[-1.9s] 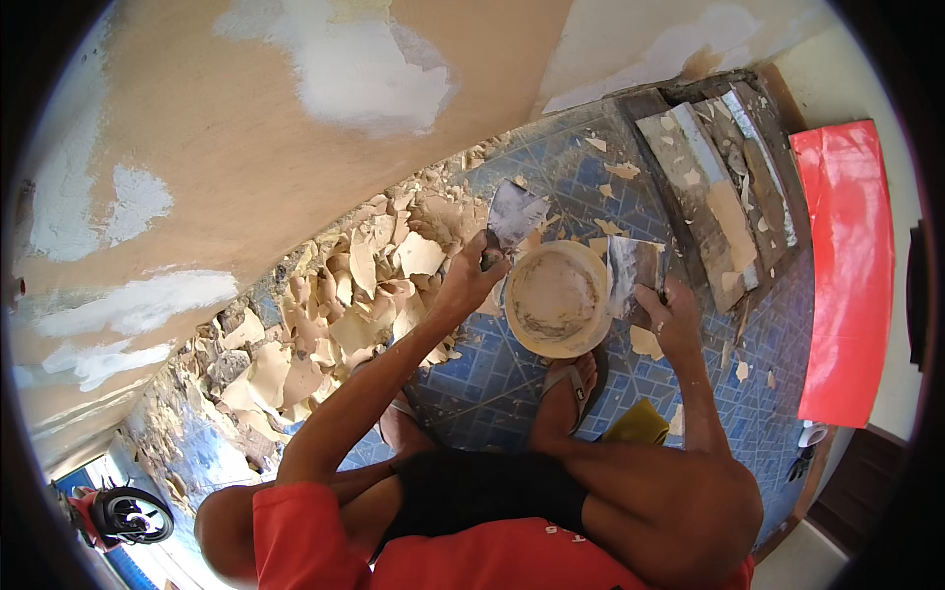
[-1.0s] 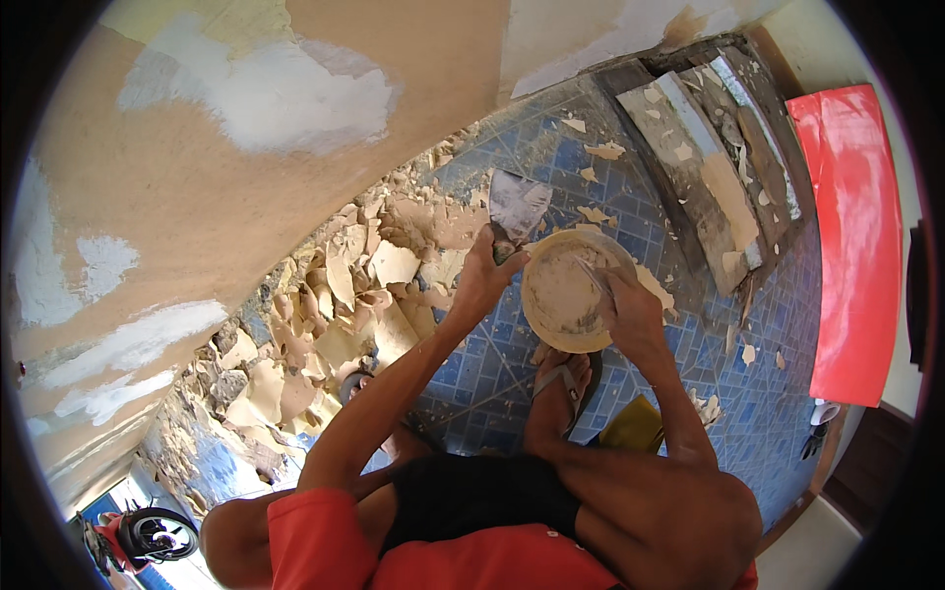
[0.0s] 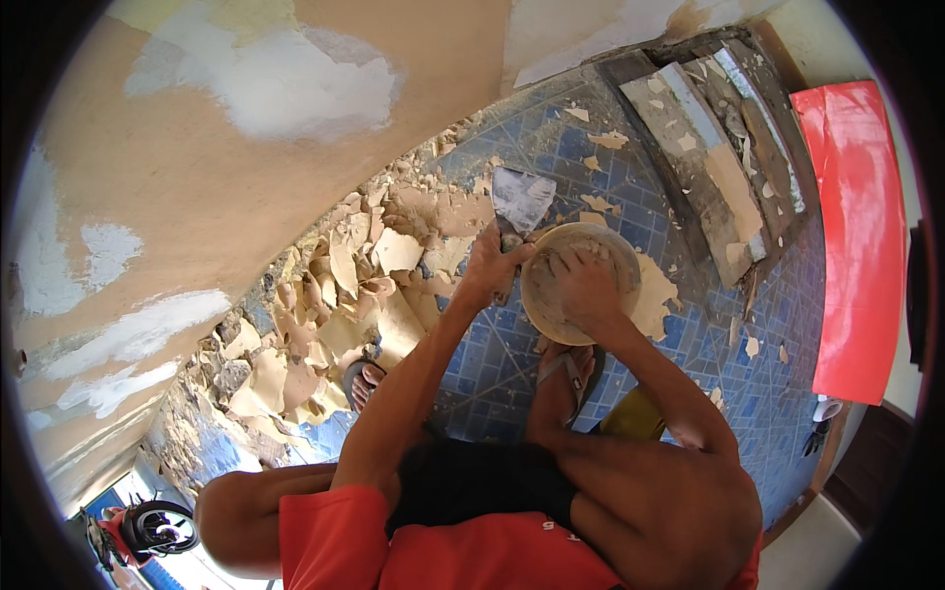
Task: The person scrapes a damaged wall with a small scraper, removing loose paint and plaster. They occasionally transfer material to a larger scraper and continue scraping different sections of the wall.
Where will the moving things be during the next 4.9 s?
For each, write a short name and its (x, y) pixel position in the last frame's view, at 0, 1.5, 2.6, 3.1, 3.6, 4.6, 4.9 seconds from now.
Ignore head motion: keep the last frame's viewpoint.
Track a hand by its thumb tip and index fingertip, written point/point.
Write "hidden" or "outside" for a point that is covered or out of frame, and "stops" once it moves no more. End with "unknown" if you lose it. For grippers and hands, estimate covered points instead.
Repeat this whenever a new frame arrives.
putty knife with handle: (520, 202) (526, 203) (546, 237) (571, 222) (548, 219) (424, 202) (362, 220)
wide rectangular scraper: (576, 258) (567, 293) (605, 217) (639, 203) (637, 230) (616, 230) (626, 168)
left hand: (530, 247)/(520, 226) (533, 251)/(516, 233) (530, 250)/(531, 268) (538, 250)/(539, 251) (525, 241)/(526, 261) (399, 219)/(410, 220) (321, 267)/(318, 270)
right hand: (566, 283)/(555, 260) (563, 315)/(553, 303) (620, 264)/(599, 235) (642, 225)/(639, 186) (637, 264)/(613, 245) (643, 249)/(629, 201) (649, 181)/(629, 142)

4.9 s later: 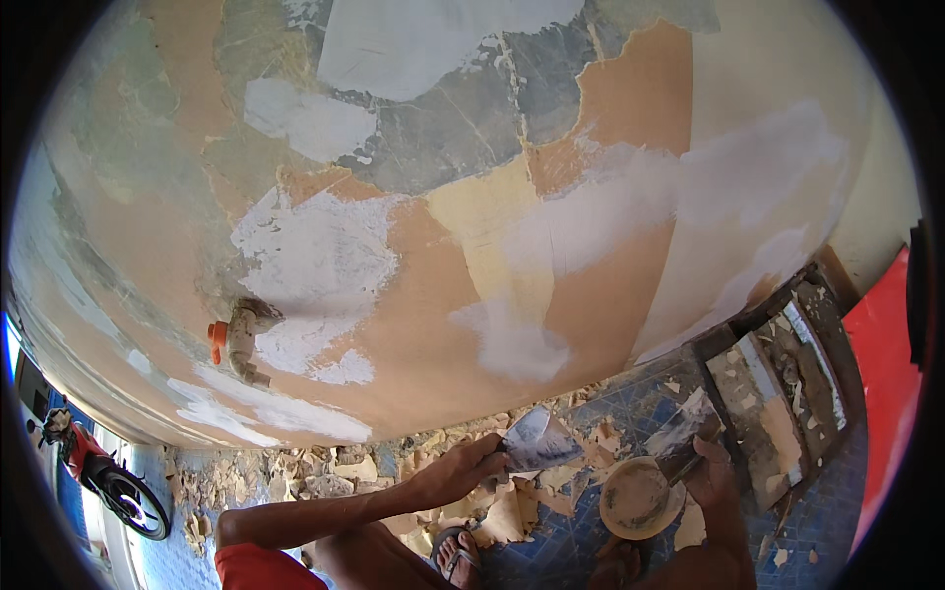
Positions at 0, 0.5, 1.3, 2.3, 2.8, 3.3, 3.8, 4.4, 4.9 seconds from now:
putty knife with handle: (534, 442) (523, 476) (433, 589) (371, 589) (367, 568) (366, 562) (361, 563) (373, 567) (367, 569)
wide rectangular scraper: (685, 435) (731, 400) (751, 540) (417, 319) (486, 343) (498, 325) (485, 363) (429, 250) (525, 318)
left hand: (504, 459)/(495, 459) (515, 529)/(490, 502) outside outside/(316, 578) (312, 575)/(311, 562) (302, 570)/(306, 559) (294, 560)/(304, 545) (316, 574)/(318, 558) (305, 572)/(302, 561)
right hand: (696, 443)/(691, 418) (752, 406)/(744, 385) (767, 555)/(758, 524) (391, 329)/(441, 307) (474, 348)/(482, 344) (465, 333)/(511, 325) (490, 361)/(487, 358) (408, 277)/(464, 261) (507, 317)/(516, 314)

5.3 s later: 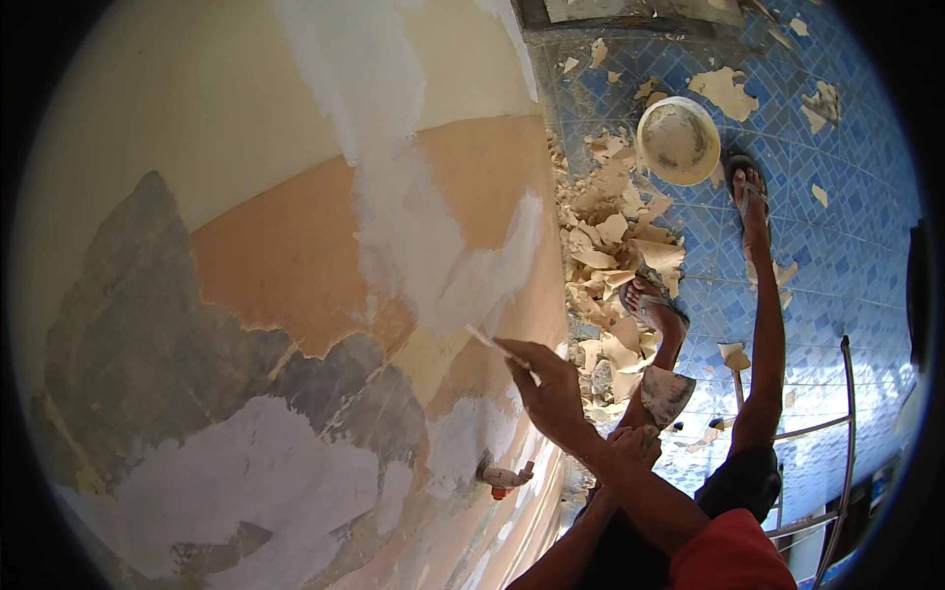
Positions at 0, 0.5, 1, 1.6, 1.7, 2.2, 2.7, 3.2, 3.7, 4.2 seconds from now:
wide rectangular scraper: (493, 345) (489, 348) (520, 270) (534, 263) (507, 251) (549, 282) (520, 260) (454, 348) (533, 260) (462, 370)
right hand: (512, 356)/(503, 327) (507, 367)/(497, 324) (521, 277)/(516, 280) (538, 293)/(532, 263) (520, 289)/(517, 254) (547, 290)/(543, 288) (525, 281)/(519, 273) (472, 389)/(458, 340) (535, 278)/(531, 268) (486, 400)/(468, 363)

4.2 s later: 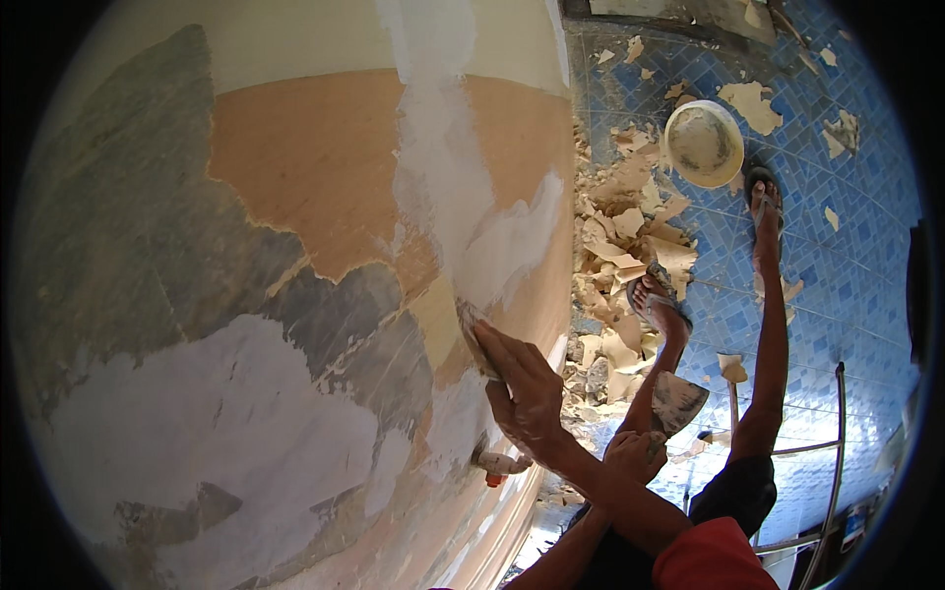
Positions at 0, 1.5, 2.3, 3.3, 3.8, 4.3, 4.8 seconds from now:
wide rectangular scraper: (475, 338) (447, 435) (436, 330) (469, 396) (708, 387) (717, 395) (553, 315)
right hand: (496, 374)/(483, 329) (470, 435)/(454, 407) (459, 361)/(452, 316) (493, 402)/(474, 378) (716, 398)/(701, 382) (715, 416)/(703, 402) (571, 352)/(561, 325)

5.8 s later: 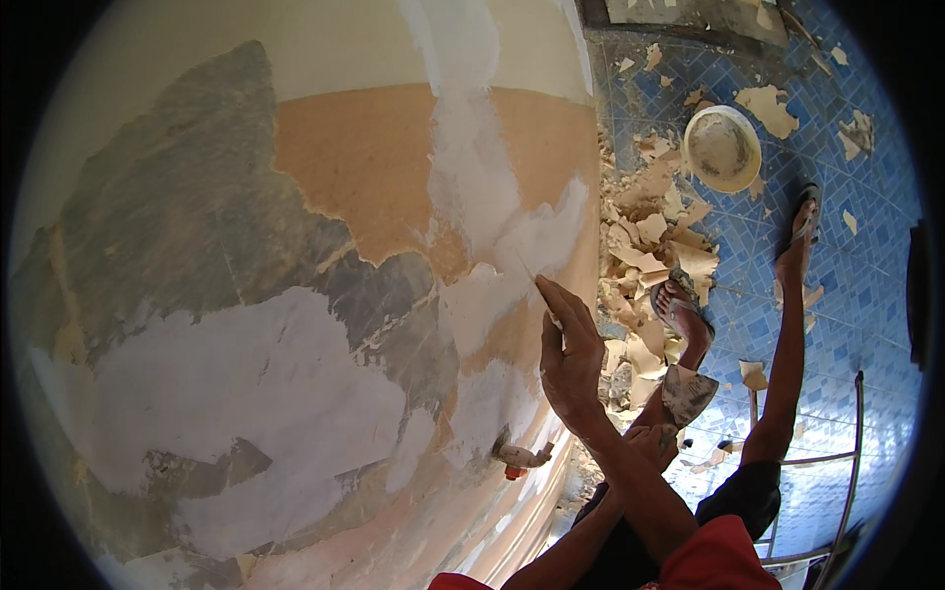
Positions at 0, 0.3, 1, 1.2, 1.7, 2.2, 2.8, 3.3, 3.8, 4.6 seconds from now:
wide rectangular scraper: (537, 291) (502, 340) (512, 294) (481, 333) (523, 280) (488, 378) (482, 391) (480, 306) (506, 282) (484, 259)
right hand: (547, 322)/(536, 280) (523, 353)/(501, 319) (526, 331)/(508, 288) (495, 359)/(472, 320) (517, 306)/(511, 283) (508, 390)/(493, 354) (501, 401)/(486, 366) (494, 352)/(485, 300) (529, 315)/(512, 278) (515, 280)/(480, 247)

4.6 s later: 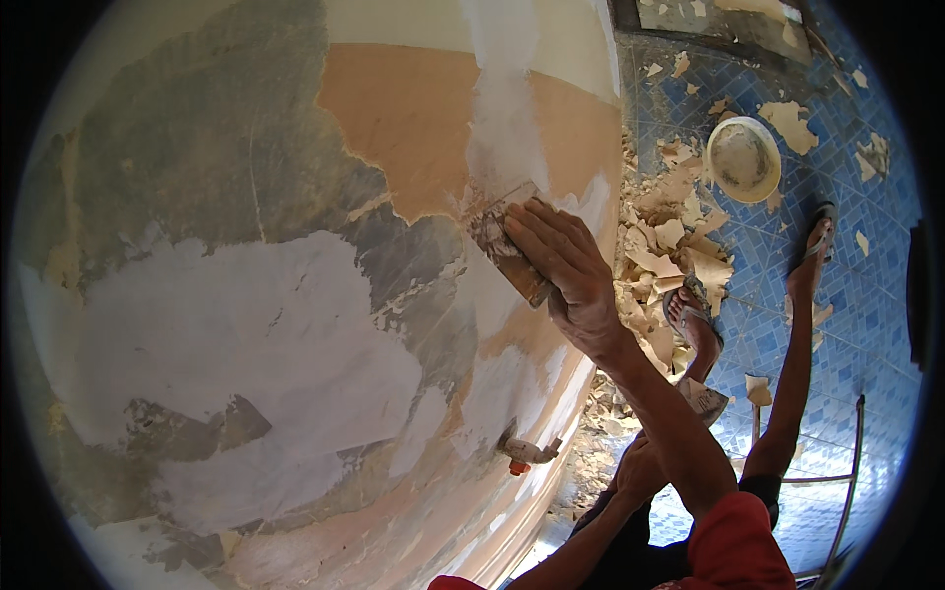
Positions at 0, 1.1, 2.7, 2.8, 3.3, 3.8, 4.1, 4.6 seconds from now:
wide rectangular scraper: (511, 239) (513, 335) (514, 299) (508, 329) (538, 358) (553, 272) (605, 290) (572, 247)
right hand: (540, 264)/(509, 225) (531, 354)/(516, 319) (542, 332)/(529, 292) (533, 348)/(514, 311) (552, 371)/(541, 347) (557, 309)/(561, 263) (600, 308)/(601, 291) (571, 271)/(567, 250)

